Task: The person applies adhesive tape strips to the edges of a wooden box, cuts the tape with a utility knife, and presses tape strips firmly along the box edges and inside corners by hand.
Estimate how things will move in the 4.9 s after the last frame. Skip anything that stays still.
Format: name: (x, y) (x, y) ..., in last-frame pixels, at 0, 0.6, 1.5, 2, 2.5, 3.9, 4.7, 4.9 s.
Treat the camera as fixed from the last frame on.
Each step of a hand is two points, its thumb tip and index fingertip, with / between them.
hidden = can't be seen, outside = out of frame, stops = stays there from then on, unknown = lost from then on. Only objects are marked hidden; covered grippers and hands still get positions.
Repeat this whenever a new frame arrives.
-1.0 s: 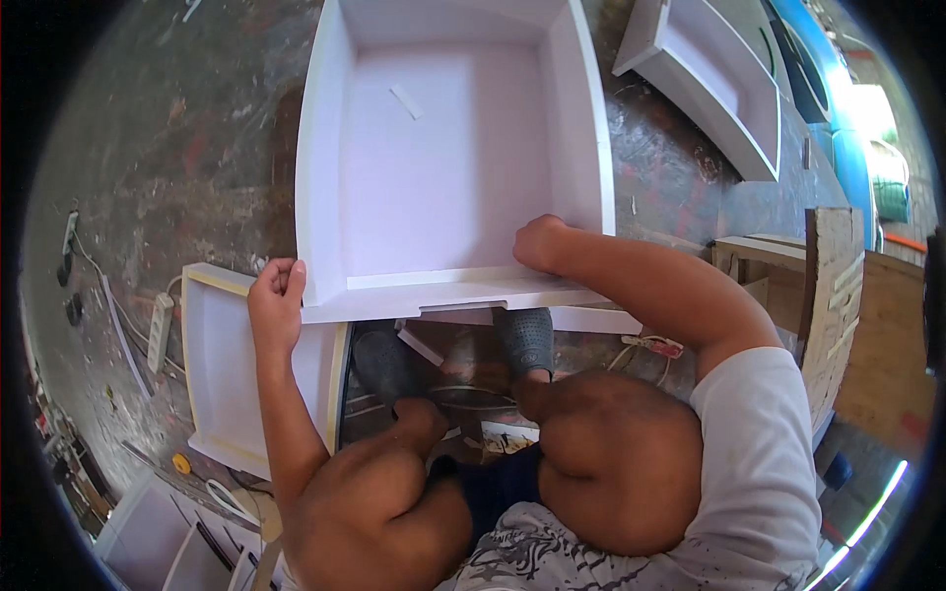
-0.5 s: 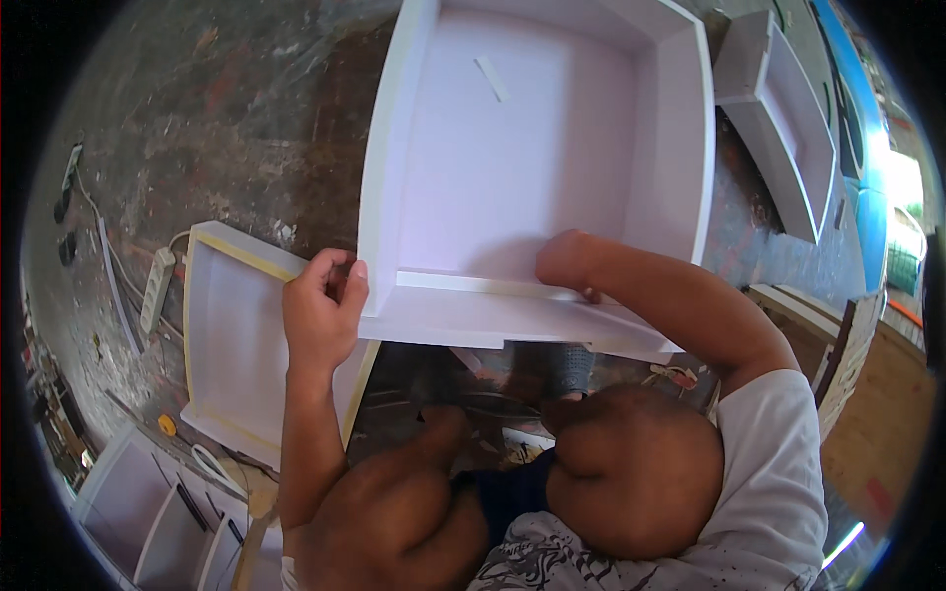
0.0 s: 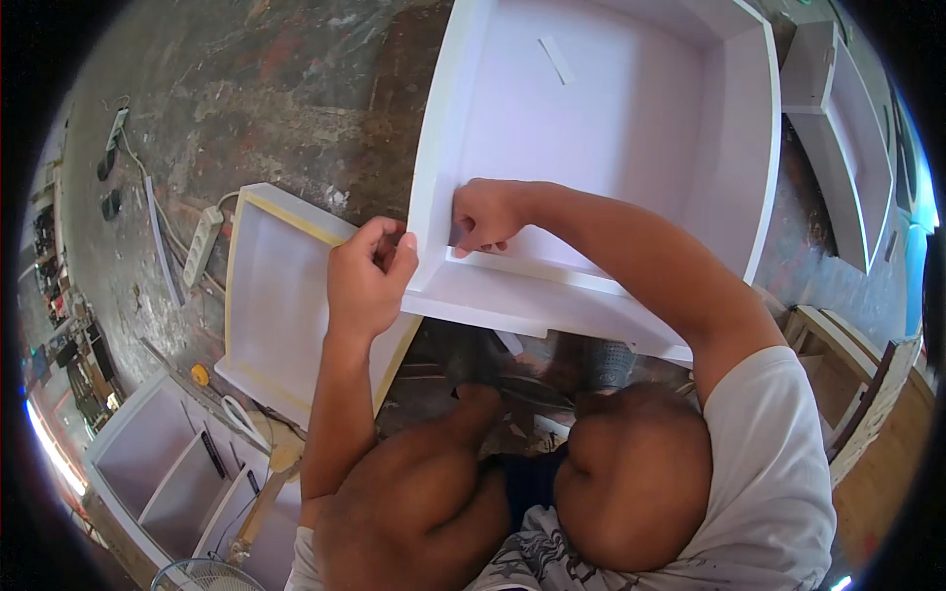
white wooden drawer box: (584, 170) (585, 177) (537, 81) (531, 92) (542, 121) (556, 131) (540, 126) (542, 124)
small white wooden block: hidden hidden (488, 310) (567, 455) (402, 174) (547, 245) (474, 216) (411, 181)
left hand: (411, 237)/(404, 237) (503, 323)/(506, 297) (518, 211)/(504, 164) (523, 242)/(516, 205) (257, 140)/(235, 121) (370, 90)/(343, 67) (380, 101)/(336, 79) (394, 99)/(346, 75)
right hand: (467, 261)/(486, 249) (568, 182)/(566, 170) (511, 357)/(515, 351) (577, 485)/(560, 460) (388, 173)/(407, 169) (554, 257)/(563, 237) (483, 222)/(500, 210) (410, 183)/(433, 172)

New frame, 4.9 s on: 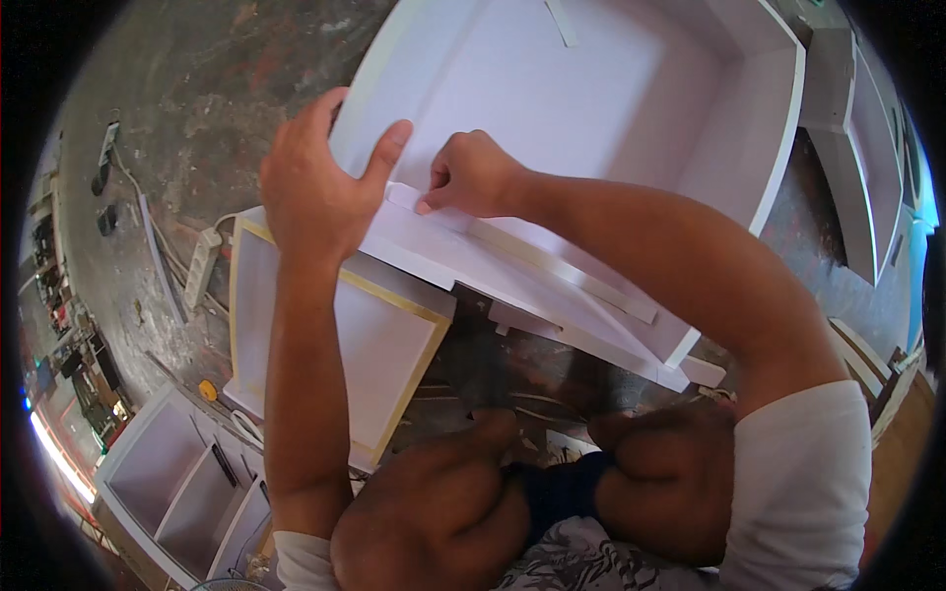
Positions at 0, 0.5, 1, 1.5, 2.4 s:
small white wooden block: (424, 207) (393, 191) (427, 213) (430, 216) (522, 253)
left hand: (405, 129)/(348, 99) (383, 127)/(338, 101) stops
right hand: (424, 210)/(447, 197) (419, 182)/(383, 182) (428, 212)/(430, 197) (438, 217)/(448, 214) (540, 255)/(555, 254)

